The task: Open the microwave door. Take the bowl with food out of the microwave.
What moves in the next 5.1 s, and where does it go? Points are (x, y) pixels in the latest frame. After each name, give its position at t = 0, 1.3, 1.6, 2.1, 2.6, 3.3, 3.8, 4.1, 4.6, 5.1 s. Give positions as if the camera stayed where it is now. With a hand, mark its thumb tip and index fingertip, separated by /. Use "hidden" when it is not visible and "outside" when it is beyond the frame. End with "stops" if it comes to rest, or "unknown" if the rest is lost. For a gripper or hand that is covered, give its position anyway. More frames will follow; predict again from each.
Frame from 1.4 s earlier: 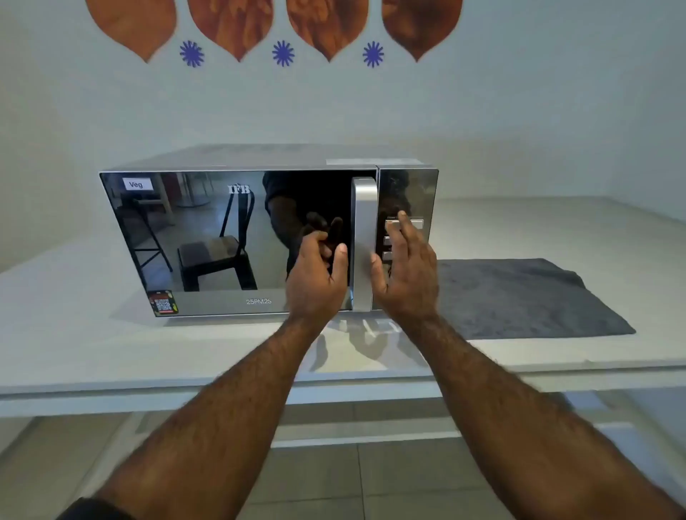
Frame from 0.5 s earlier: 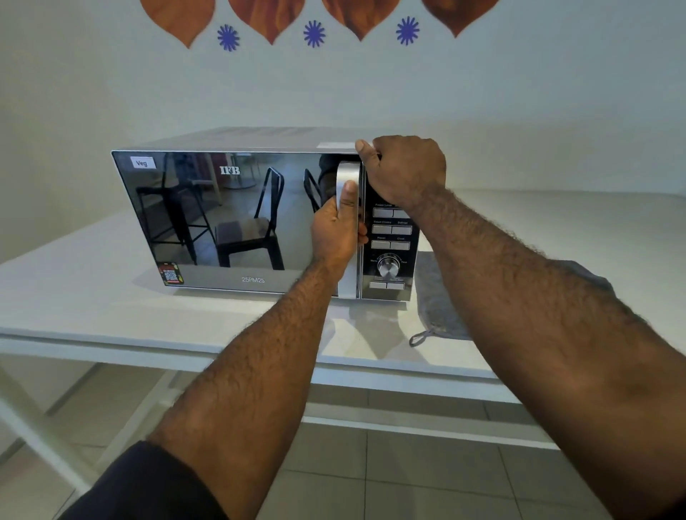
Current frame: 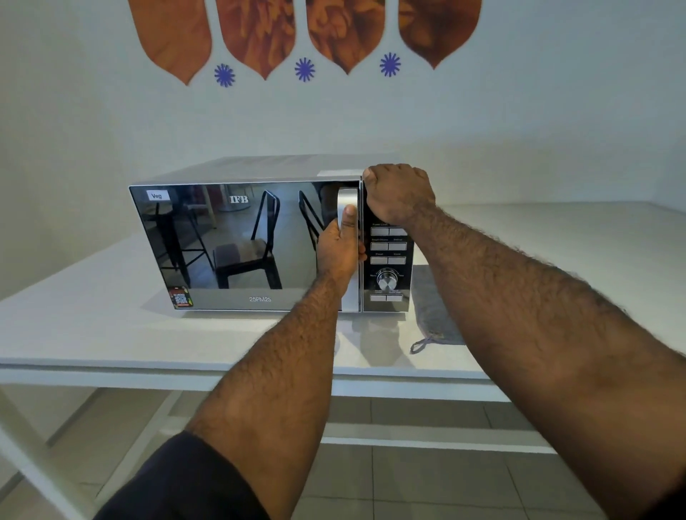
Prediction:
mirrored microwave door with silver handle: (255, 249) (234, 261) (205, 283) (173, 307) (126, 324) (91, 324) (91, 316) (80, 315) (63, 307) (63, 307)
left hand: (350, 206)/(359, 232) (322, 228)/(338, 265) (248, 251)/(282, 299) (63, 278)/(114, 359) (48, 218)/(4, 199) outside (31, 229)/(24, 217) (51, 217)/(39, 212) (206, 231)/(203, 220) (217, 220)/(234, 230)
right hand: (370, 170)/(376, 174) (379, 179)/(387, 175) (372, 178)/(386, 192) (343, 177)/(361, 174) (316, 173)/(339, 153) (330, 181)/(349, 164) (337, 181)/(348, 168) (338, 183)/(350, 167) (283, 213)/(287, 223) (313, 218)/(309, 226)

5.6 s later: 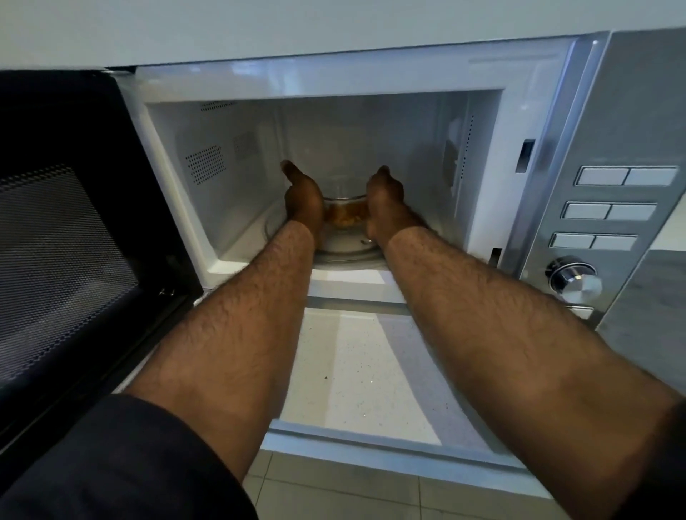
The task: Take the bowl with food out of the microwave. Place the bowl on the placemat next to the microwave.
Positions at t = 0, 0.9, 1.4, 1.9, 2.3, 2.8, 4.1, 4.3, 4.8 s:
glass bowl with orange food: (344, 207) (339, 195) (362, 287) outside outside outside outside stops
left hand: (283, 161)/(317, 182) (258, 135)/(307, 162) (233, 196)/(320, 225) (497, 258)/(546, 267) outside outside outside outside outside
right hand: (381, 167)/(362, 177) (393, 135)/(360, 152) (447, 196)/(400, 210) outside/(677, 269) outside outside outside outside outside

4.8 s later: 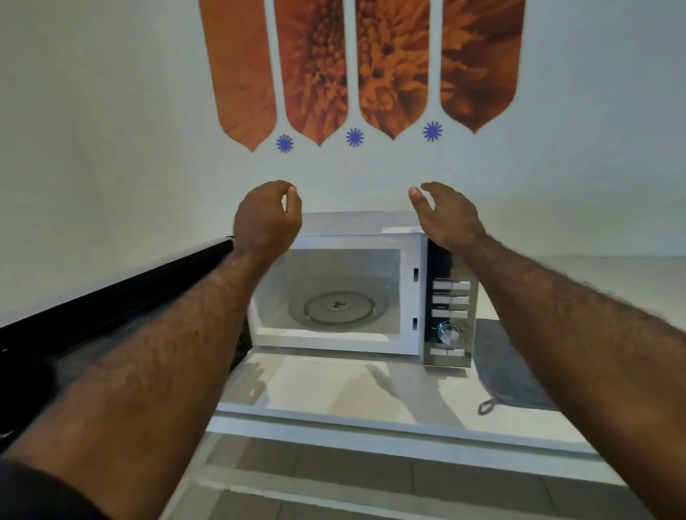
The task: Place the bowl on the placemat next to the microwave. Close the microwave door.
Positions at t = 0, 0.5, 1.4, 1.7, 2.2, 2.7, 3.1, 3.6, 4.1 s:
mirrored microwave door with silver handle: (96, 338) (147, 357) (217, 371) (287, 344) (322, 309) (336, 302) (329, 297) stops
left hand: (289, 188)/(292, 191) (178, 254)/(158, 248) (259, 268)/(229, 265) (329, 248)/(301, 230) (357, 236)/(344, 223) (396, 204)/(363, 229) (384, 206)/(364, 226) (385, 215)/(357, 227) (386, 226)/(366, 227)
right hand: (414, 190)/(426, 188) (393, 223)/(406, 229) (401, 206)/(413, 221) (420, 171)/(401, 202) (400, 252)/(412, 265) (401, 251)/(397, 288) (404, 245)/(396, 280) (405, 245)/(398, 278) (404, 248)/(402, 285)

